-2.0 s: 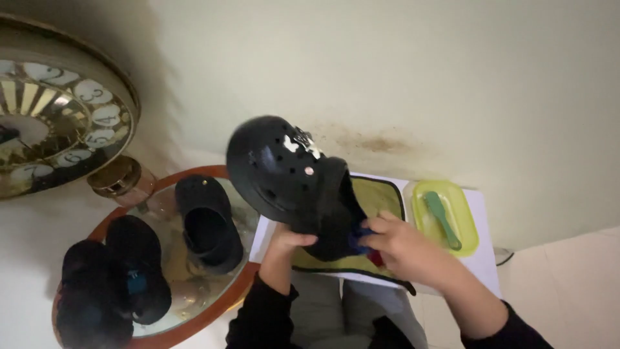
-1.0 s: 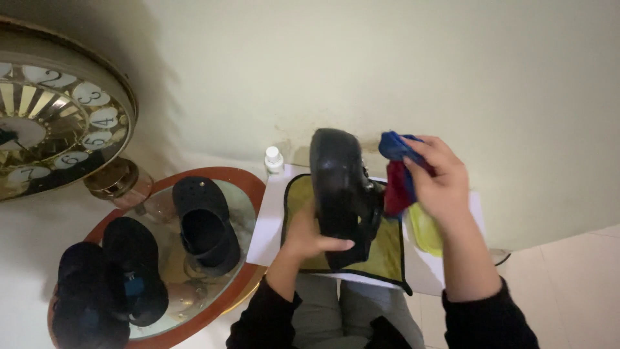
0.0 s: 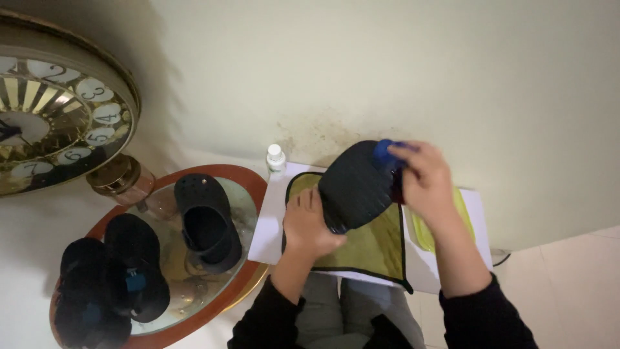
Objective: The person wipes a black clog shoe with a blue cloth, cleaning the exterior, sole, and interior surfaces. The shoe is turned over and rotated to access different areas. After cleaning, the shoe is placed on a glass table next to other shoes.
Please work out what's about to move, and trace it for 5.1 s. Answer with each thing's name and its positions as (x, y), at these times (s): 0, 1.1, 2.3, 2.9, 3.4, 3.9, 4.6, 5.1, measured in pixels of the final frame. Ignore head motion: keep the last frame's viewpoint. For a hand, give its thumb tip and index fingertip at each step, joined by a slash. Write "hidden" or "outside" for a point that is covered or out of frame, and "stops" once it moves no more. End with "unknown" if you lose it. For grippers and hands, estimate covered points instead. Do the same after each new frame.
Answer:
black platform clog with charms: (356, 186) (345, 176) (337, 224) (322, 199) (357, 186) (339, 184) (337, 193) (336, 188)
blue and red cloth: (391, 160) (377, 209) (380, 149) (382, 232) (404, 204) (382, 224) (378, 223) (359, 202)
left hand: (343, 234)/(315, 188) (357, 237)/(313, 189) (308, 259)/(328, 236) (301, 250)/(322, 244) (330, 208)/(319, 188) (369, 223)/(357, 205) (312, 186)/(295, 197) (295, 188)/(300, 186)
right hand: (411, 165)/(388, 148) (377, 230)/(369, 221) (401, 144)/(373, 140) (384, 214)/(378, 201) (387, 200)/(395, 194) (372, 218)/(377, 210) (380, 213)/(384, 207) (360, 222)/(351, 208)

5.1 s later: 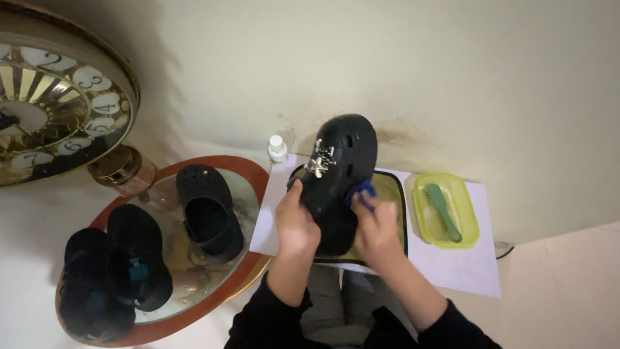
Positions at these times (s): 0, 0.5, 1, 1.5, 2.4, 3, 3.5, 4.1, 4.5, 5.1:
black platform clog with charms: (339, 179) (345, 182) (328, 167) (317, 172) (311, 175) (308, 178) (316, 178) (338, 179) (339, 182) (315, 171)
blue and red cloth: (362, 194) (380, 137) (357, 228) (361, 199) (360, 246) (415, 251) (383, 230) (373, 213) (376, 197) (385, 212)
left hand: (296, 179)/(301, 177) (302, 179)/(312, 179) (288, 181)/(294, 172) (282, 171)/(296, 170) (271, 183)/(284, 170) (266, 195)/(277, 184) (279, 191)/(290, 184) (301, 187)/(312, 179) (300, 187)/(310, 181) (277, 183)/(288, 174)
right hand: (363, 214)/(354, 200) (386, 152)/(374, 140) (344, 249)/(336, 239) (360, 219)/(347, 205) (349, 274)/(339, 259) (429, 248)/(423, 239) (394, 232)/(380, 226) (371, 244)/(357, 234) (388, 209)/(367, 205) (403, 216)/(383, 215)

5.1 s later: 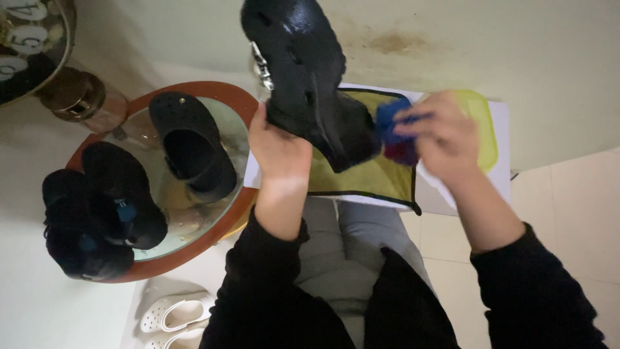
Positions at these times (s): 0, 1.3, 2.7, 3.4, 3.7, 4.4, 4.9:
black platform clog with charms: (308, 82) (306, 111) hidden hidden hidden hidden hidden
blue and red cloth: (397, 129) (365, 106) (372, 131) (375, 112) (357, 105) (401, 111) (406, 107)
left hand: (262, 101)/(275, 89) (288, 108)/(300, 98) unknown
right hand: (418, 133)/(394, 132) (371, 141)/(356, 116) (350, 168)/(336, 155) (371, 148)/(350, 119) (368, 139)/(343, 118) (393, 105)/(409, 78) (413, 97)/(421, 82)

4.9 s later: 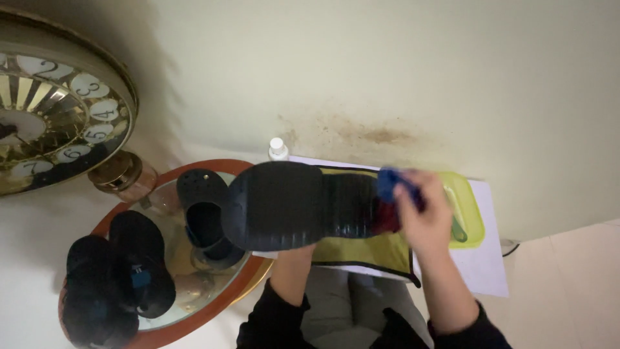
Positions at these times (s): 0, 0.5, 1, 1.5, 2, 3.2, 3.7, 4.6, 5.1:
black platform clog with charms: hidden hidden hidden hidden hidden (326, 193) (332, 203) (339, 195) (316, 178)
blue and red cloth: (393, 196) (399, 193) (374, 236) (382, 190) (382, 222) (384, 239) (391, 185) (374, 193) (349, 246)
right hand: (398, 188)/(403, 177) (402, 183)/(404, 174) (383, 243)/(361, 233) (390, 204)/(369, 192) (394, 222)/(374, 215) (393, 232)/(385, 224) (403, 207)/(389, 186) (387, 204)/(366, 191) (367, 244)/(346, 234)

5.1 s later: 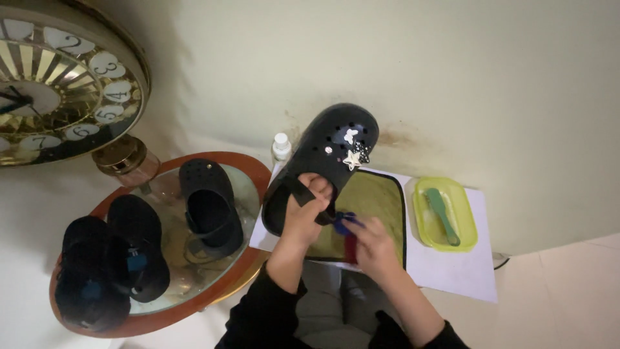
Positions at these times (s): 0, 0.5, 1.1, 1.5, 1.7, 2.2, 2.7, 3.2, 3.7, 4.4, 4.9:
black platform clog with charms: (323, 165) (332, 175) (334, 179) (355, 185) (357, 202) (358, 214) (331, 206) (336, 205) (339, 205) (346, 203) (336, 199)
blue and red cloth: (349, 232) (353, 192) (374, 212) (389, 216) (387, 216) (390, 197) (361, 191) (375, 229) (384, 182) (422, 226) (394, 201)
left hand: (331, 202)/(323, 177) (334, 207)/(328, 183) (361, 224)/(356, 189) (358, 243)/(367, 248) (346, 220)/(343, 205) (347, 196)/(346, 195) (339, 200)/(333, 198) (332, 193)/(327, 196) (340, 197)/(337, 200) (346, 194)/(342, 194) (339, 189)/(334, 188)
right hand: (366, 231)/(347, 220) (360, 215)/(349, 196) (361, 206)/(375, 192) (385, 188)/(390, 187) (377, 198)/(380, 190) (383, 205)/(382, 188) (382, 193)/(377, 180) (402, 231)/(387, 241) (387, 193)/(380, 177) (410, 216)/(416, 207) (381, 204)/(402, 197)

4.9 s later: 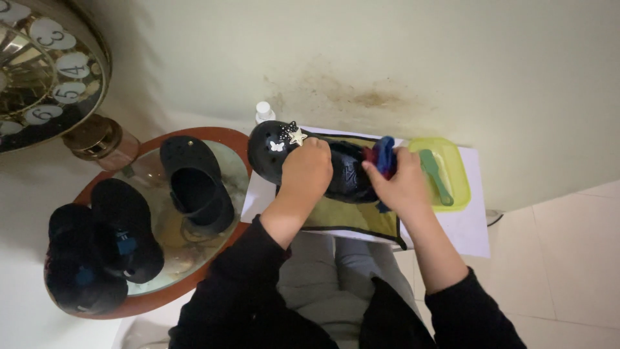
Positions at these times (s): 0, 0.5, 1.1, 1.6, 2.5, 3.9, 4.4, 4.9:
black platform clog with charms: (322, 165) (320, 164) (310, 160) (306, 156) (306, 168) (321, 154) (309, 162) (316, 158)
blue and red cloth: (383, 162) (390, 176) (372, 176) (383, 171) (422, 187) (385, 164) (376, 196) (370, 189)
left hand: (324, 154)/(319, 154) (318, 154)/(314, 154) (319, 154)/(313, 147) (302, 146)/(295, 140) (301, 161)/(298, 160) (348, 173)/(344, 154) (364, 185)/(351, 186) (310, 141)/(282, 132)
right hand: (369, 166)/(391, 157) (389, 165)/(401, 161) (364, 159)/(384, 154) (381, 143)/(390, 142) (422, 168)/(434, 160) (378, 164)/(388, 154) (375, 158)/(381, 161) (375, 178)/(378, 163)

